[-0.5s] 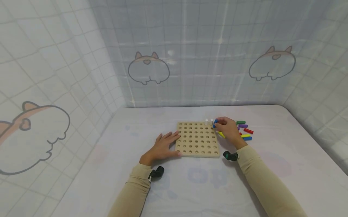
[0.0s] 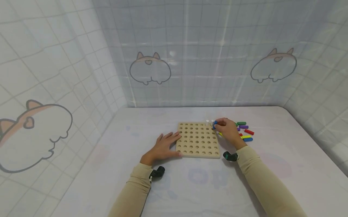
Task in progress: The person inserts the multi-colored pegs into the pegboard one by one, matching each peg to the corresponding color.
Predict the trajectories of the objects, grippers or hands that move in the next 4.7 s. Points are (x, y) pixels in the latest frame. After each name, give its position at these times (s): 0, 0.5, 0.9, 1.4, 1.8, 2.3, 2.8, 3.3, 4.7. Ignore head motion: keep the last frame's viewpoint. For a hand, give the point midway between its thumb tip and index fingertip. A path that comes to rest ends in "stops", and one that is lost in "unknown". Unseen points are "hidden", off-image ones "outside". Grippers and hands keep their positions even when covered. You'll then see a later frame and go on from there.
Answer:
right hand: (211, 124) (211, 124) (210, 124) (210, 125) (212, 124) (219, 123) (228, 129) (235, 134) (232, 146)

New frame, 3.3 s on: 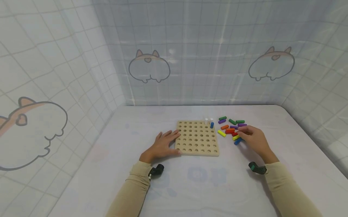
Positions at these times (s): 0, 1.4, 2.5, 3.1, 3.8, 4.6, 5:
blue peg: (238, 142) (236, 143) (234, 141) (233, 135) (227, 128) (219, 122) (217, 119)
right hand: (235, 132) (231, 144) (231, 143) (229, 137) (223, 126) (215, 120) (214, 118)

